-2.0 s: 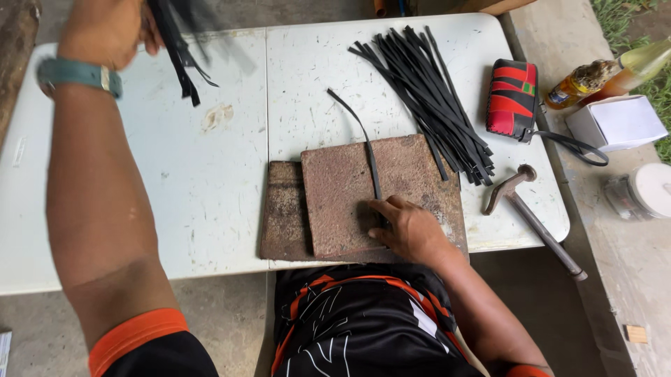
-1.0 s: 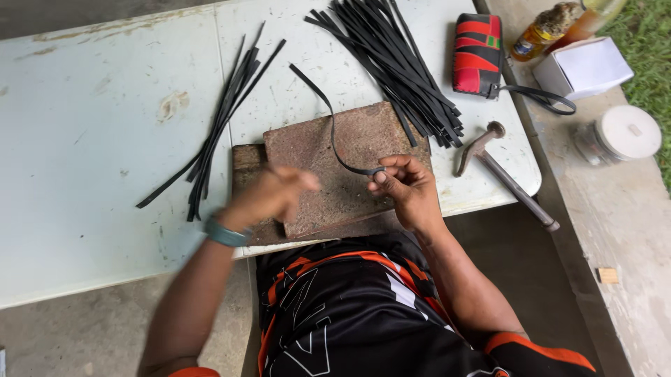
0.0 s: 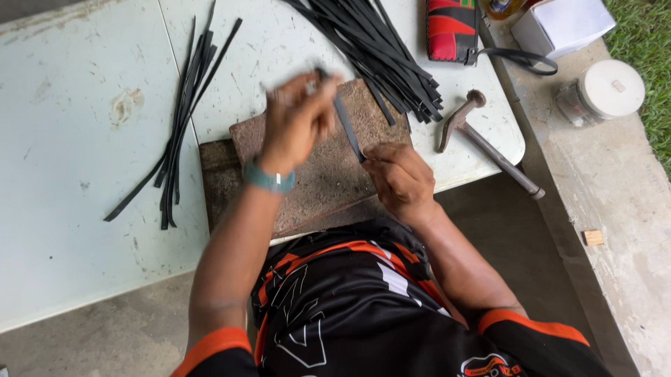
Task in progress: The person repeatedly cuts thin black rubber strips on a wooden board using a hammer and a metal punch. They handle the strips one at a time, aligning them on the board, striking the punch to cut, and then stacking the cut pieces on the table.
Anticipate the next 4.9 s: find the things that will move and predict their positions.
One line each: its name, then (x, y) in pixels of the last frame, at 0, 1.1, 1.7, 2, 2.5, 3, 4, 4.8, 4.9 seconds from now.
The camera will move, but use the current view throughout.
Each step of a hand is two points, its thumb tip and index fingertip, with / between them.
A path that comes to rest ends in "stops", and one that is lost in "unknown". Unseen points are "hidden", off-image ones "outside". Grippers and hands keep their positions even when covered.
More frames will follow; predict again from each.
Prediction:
metal hammer: (486, 148) (486, 148) (486, 148) (486, 148) (486, 148) (486, 148) (477, 152) (566, 97) (412, 150)
thin metal punch: (268, 94) (328, 170) (328, 165) (330, 166) (324, 168) (329, 170) (338, 171) (341, 172) (344, 170)
black rubber strip: (342, 113) (316, 110) (314, 110) (312, 113) (313, 113) (311, 110) (314, 105) (311, 95) (314, 88)
left hand: (334, 95)/(344, 90) (342, 193)/(336, 198) (340, 180)/(334, 173) (340, 183)/(334, 174) (335, 172)/(334, 166) (340, 178)/(333, 174) (348, 179)/(339, 177) stops
right hand: (366, 164)/(375, 173) (349, 198)/(349, 174) (351, 233)/(342, 199) (352, 231)/(340, 196) (356, 228)/(341, 195) (361, 231)/(347, 203) (469, 153)/(473, 137) (527, 117)/(515, 115) (443, 146)/(448, 146)

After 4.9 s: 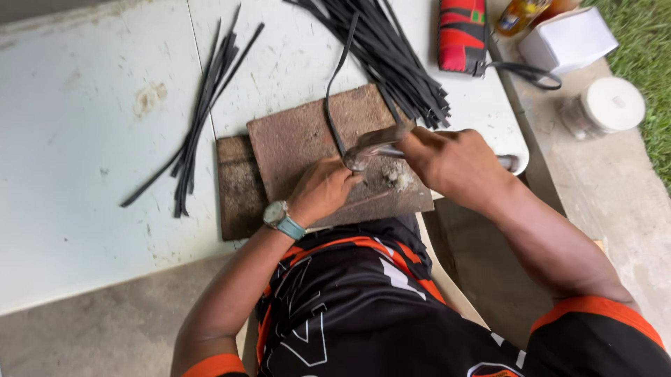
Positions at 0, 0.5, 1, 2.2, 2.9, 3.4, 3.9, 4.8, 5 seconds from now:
metal hammer: (419, 153) (442, 144) (476, 166) (489, 175) (489, 175) (489, 175) (489, 175) (504, 170) (498, 167)
thin metal punch: (354, 171) (351, 175) (301, 138) hidden hidden hidden hidden hidden hidden
black rubber strip: (327, 96) (319, 107) (328, 103) (252, 160) (195, 105) (226, 101) (265, 93) stops
left hand: (358, 179)/(351, 172) (354, 182)/(348, 177) (293, 133)/(296, 134) (261, 164)/(280, 166) (111, 149)/(114, 134) unknown
right hand: (448, 151)/(452, 151) (436, 155)/(437, 140) (464, 168)/(461, 145) (287, 242)/(285, 244) (175, 206)/(169, 180) (209, 159)/(212, 137) (443, 154)/(449, 124) (483, 167)/(483, 148) (480, 164)/(495, 133)

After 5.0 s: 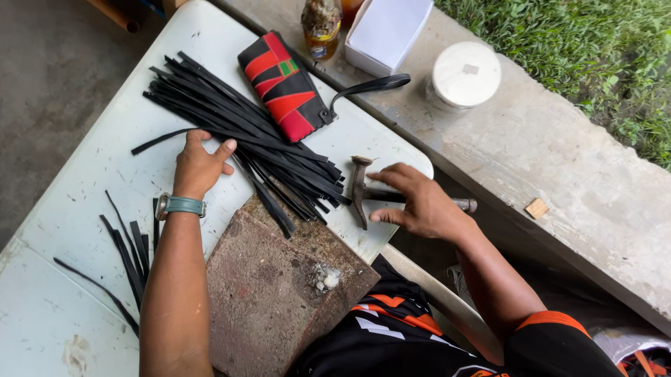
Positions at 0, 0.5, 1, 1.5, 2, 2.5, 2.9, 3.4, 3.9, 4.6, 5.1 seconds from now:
thin metal punch: hidden hidden hidden hidden hidden hidden hidden (204, 189) (170, 221) (195, 338) (255, 321)
black rubber strip: (231, 137) (231, 137) (231, 137) (231, 137) (231, 137) (233, 147) (253, 166) (251, 167) (184, 183) (204, 259) (207, 271)
large bunch of black rubber strips: (246, 128) (246, 128) (227, 129) (234, 136) (227, 146) (260, 249) stops
red and black zip pouch: (283, 87) (283, 87) (283, 87) (275, 77) (302, 90) stops
left hand: (233, 145)/(211, 140) (277, 206)/(256, 194) (270, 180)/(248, 179) (268, 179)/(246, 180) (264, 167)/(257, 177) (236, 158)/(242, 175) (226, 148)/(217, 159) (201, 160)/(200, 162) (158, 194)/(160, 186) (194, 331)/(192, 326) (263, 320)/(256, 316)
right hand: (374, 219)/(368, 174) (339, 206)/(315, 162) (286, 212)/(293, 155) (301, 135)/(273, 109) (303, 212)/(293, 146) (308, 180)/(307, 167) (330, 210)/(319, 193) (359, 206)/(362, 177) (343, 237)/(340, 209) (294, 319)/(287, 316) (313, 346)/(289, 342)

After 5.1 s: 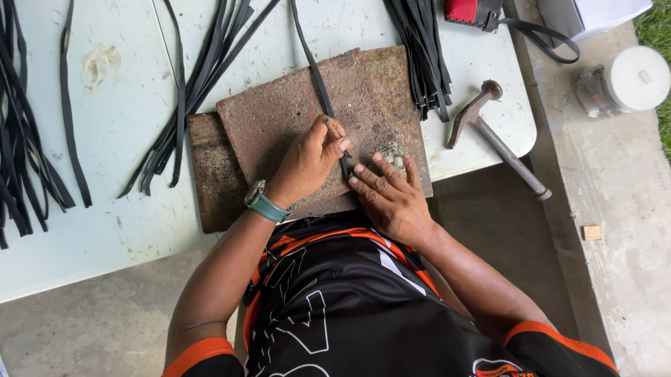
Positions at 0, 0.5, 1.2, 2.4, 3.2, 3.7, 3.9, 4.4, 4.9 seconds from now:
thin metal punch: (337, 137) (337, 135) (344, 137) (343, 141) (343, 161) (347, 152) stops
left hand: (346, 140)/(338, 135) (346, 136)/(340, 132) (347, 157)/(335, 155) (348, 166)/(331, 149) (348, 167)/(341, 164) (347, 169)/(341, 171) (346, 164)/(342, 165) stops
right hand: (362, 196)/(351, 175) (367, 200)/(346, 176) (368, 201)/(346, 173) (370, 196)/(351, 173) (372, 190)/(367, 157) (360, 214)/(352, 181) (358, 208)/(350, 172) stops

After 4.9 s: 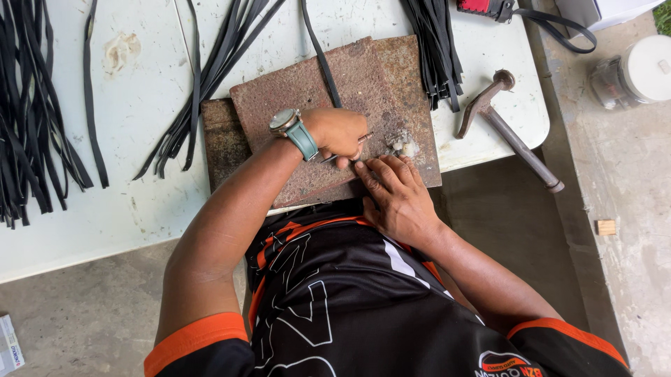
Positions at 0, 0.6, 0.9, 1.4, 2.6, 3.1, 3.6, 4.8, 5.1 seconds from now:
metal hammer: (506, 132) (506, 132) (506, 132) (505, 132) (546, 94) (521, 114) (506, 124) stops
thin metal punch: (356, 142) (341, 130) (344, 131) (348, 133) (334, 128) (274, 76) (271, 165) hidden hidden
black rubber strip: (322, 59) (320, 58) (321, 55) (321, 59) (307, 37) (306, 31) (275, 84) outside outside
left hand: (350, 155)/(346, 159) (356, 138)/(347, 133) (358, 140)/(349, 134) (358, 140)/(350, 138) (335, 128)/(334, 123) (267, 75)/(279, 75) (268, 164)/(281, 159) (199, 84)/(208, 110) (207, 107)/(199, 122)
right hand: (364, 200)/(358, 162) (364, 200)/(357, 159) (370, 201)/(362, 163) (500, 143)/(508, 127) (517, 115)/(534, 85) (506, 113)/(518, 83) (278, 106)/(261, 45) outside (238, 64)/(230, 3)

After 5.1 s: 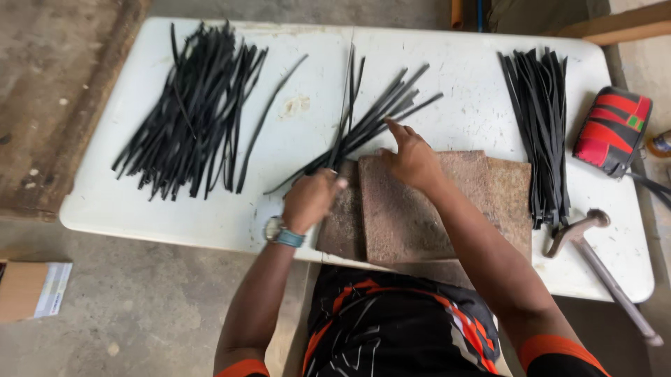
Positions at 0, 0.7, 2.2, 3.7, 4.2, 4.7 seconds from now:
black rubber strip: (263, 118) (263, 118) (263, 118) (263, 118) (260, 110) (370, 93)
left hand: (342, 171)/(327, 178) (320, 169)/(297, 164) (323, 177)/(304, 165) (249, 132)/(232, 117) (248, 137)/(244, 141) (347, 143)/(351, 119)
right hand: (380, 149)/(390, 112) (386, 211)/(379, 181) (496, 203)/(495, 195) (419, 204)/(425, 176) (425, 203)/(430, 174) (546, 166)/(551, 160)

